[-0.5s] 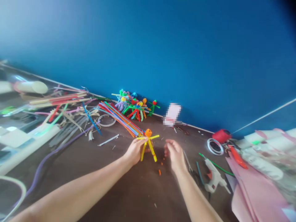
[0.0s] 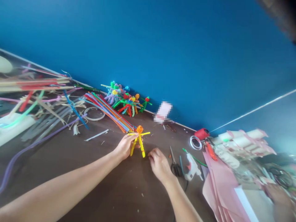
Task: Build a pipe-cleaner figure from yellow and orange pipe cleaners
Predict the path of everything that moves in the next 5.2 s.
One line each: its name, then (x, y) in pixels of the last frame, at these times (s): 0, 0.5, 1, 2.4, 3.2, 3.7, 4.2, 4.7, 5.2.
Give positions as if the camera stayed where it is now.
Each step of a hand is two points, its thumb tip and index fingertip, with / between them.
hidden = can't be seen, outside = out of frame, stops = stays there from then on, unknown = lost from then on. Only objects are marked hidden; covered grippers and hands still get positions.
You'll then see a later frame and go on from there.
yellow pipe-cleaner figure with orange head: (139, 136) (137, 138) (124, 135) (128, 129) (121, 120) (134, 140) (143, 140) (142, 146) (142, 146)
long orange pipe cleaner: hidden hidden hidden (159, 148) (156, 163) (153, 177) (150, 172) (148, 171) (147, 167)
bundle of multicolored pipe cleaners: (110, 112) (110, 112) (110, 112) (134, 134) (126, 126) (121, 120) (123, 122) (121, 122) (124, 119)
lavender pipe-cleaner figure with yellow head: (112, 97) (112, 97) (112, 97) (112, 97) (112, 97) (112, 97) (112, 97) (109, 96) (105, 96)
left hand: (139, 135)/(140, 136) (137, 132)/(137, 137) (125, 135)/(125, 134) (129, 128)/(130, 128) (124, 119)/(124, 121) (136, 138)/(137, 142) (124, 135)/(128, 119) (111, 122)/(117, 109) (105, 94)/(107, 93)
right hand: (153, 157)/(149, 156) (139, 133)/(137, 133) (133, 131)/(131, 131) (173, 147)/(172, 147) unknown

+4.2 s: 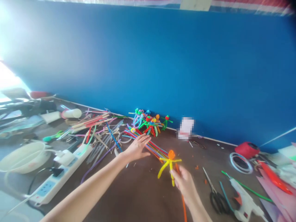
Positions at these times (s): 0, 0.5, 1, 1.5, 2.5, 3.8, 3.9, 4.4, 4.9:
yellow pipe-cleaner figure with orange head: (170, 162) (170, 168) (170, 168) (170, 167) (171, 167) (172, 168) (172, 169) (171, 173) (171, 175)
long orange pipe cleaner: (183, 200) (181, 199) (180, 193) (180, 193) (184, 211) (186, 217) (187, 219) outside outside
lavender pipe-cleaner figure with yellow head: (129, 131) (131, 126) (132, 122) (136, 120) stops
left hand: (151, 157)/(153, 141) (139, 144)/(142, 132) (132, 122)/(134, 119) (136, 112)/(136, 113) (154, 145)/(157, 140) (171, 170)/(174, 168) (171, 169)/(173, 169) (172, 171)/(173, 175) (171, 173)/(170, 174)
right hand: (170, 169)/(171, 172) (170, 175)/(171, 179) (170, 174)/(172, 179) (170, 173)/(173, 179) (172, 174)/(174, 178) (174, 175)/(175, 180) (173, 177)/(174, 181) (176, 176)/(172, 177) (175, 177)/(171, 177)

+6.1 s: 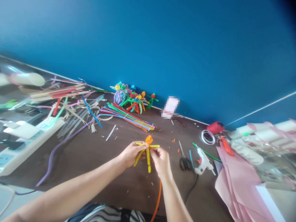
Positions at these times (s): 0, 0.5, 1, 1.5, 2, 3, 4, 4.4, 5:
long orange pipe cleaner: (160, 185) (161, 189) (174, 170) (180, 185) (168, 176) hidden (149, 187) (153, 188) (153, 188)
left hand: (149, 145)/(147, 148) (149, 145)/(147, 147) (149, 146)/(147, 147) (147, 147)/(146, 148) (146, 151)/(146, 152) (147, 143)/(142, 145) stops

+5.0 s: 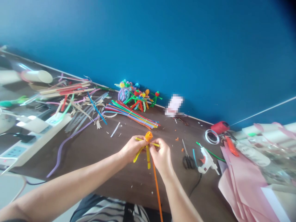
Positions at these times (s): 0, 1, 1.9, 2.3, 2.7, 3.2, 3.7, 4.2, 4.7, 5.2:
yellow pipe-cleaner figure with orange head: (147, 144) (147, 141) (148, 147) (148, 144) (150, 144) (150, 140) (150, 139) (148, 138) (149, 138) (151, 143)
long orange pipe cleaner: (157, 184) (150, 181) (162, 130) (164, 131) (180, 142) (155, 176) (153, 175) (151, 173) (193, 144) (173, 122)
left hand: (151, 142)/(149, 143) (150, 140)/(148, 141) (151, 147)/(151, 147) (151, 143)/(151, 144) (153, 143)/(152, 142) (153, 139)/(152, 139) (154, 138)/(151, 139) (152, 137)/(150, 137) (153, 138)/(153, 137) (155, 143)/(155, 143)
right hand: (151, 144)/(151, 145) (151, 148)/(151, 141) (152, 145)/(152, 148) (157, 141)/(158, 145) (158, 144)/(154, 143) (155, 138)/(154, 148) (155, 140)/(148, 144) (157, 142)/(154, 136) (157, 139)/(153, 140) (157, 142)/(155, 146)

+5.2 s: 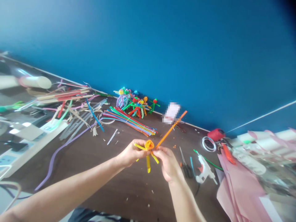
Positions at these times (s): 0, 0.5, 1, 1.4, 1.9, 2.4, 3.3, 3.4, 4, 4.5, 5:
long orange pipe cleaner: (170, 130) (169, 135) (167, 162) (160, 185) (167, 193) (156, 182) (180, 123) (174, 135) (190, 143) (200, 183) (161, 185)
left hand: (152, 152)/(152, 151) (151, 150)/(150, 151) (154, 153)/(154, 153) (152, 147)/(150, 148) (152, 149)/(151, 150) (151, 146)/(149, 148) (155, 150)/(154, 151) (155, 152)/(153, 153) (153, 151)/(153, 152) (156, 149)/(154, 148) (152, 146)/(150, 149)
right hand: (154, 150)/(152, 155) (160, 153)/(158, 146) (159, 154)/(157, 158) (153, 153)/(151, 156) (153, 153)/(152, 155) (156, 155)/(151, 155) (156, 150)/(155, 153) (156, 149)/(156, 156) (157, 154)/(157, 149) (157, 150)/(157, 155) (155, 153)/(152, 151)

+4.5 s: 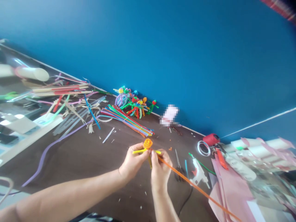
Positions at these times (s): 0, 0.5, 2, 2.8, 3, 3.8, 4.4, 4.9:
long orange pipe cleaner: (194, 186) (155, 187) (177, 157) (177, 185) (167, 184) (176, 147) (173, 150) (186, 188)
left hand: (152, 150)/(150, 149) (148, 147)/(146, 150) (149, 148)/(148, 152) (151, 147)/(149, 149) (151, 148)/(149, 148) (150, 153)/(148, 155) (155, 154)/(152, 161) (154, 151)/(152, 151)
right hand: (154, 151)/(153, 156) (151, 154)/(149, 151) (156, 149)/(156, 152) (152, 154)/(151, 154) (150, 155)/(148, 155) (157, 152)/(156, 156) (160, 151)/(159, 154) (154, 157)/(153, 158)

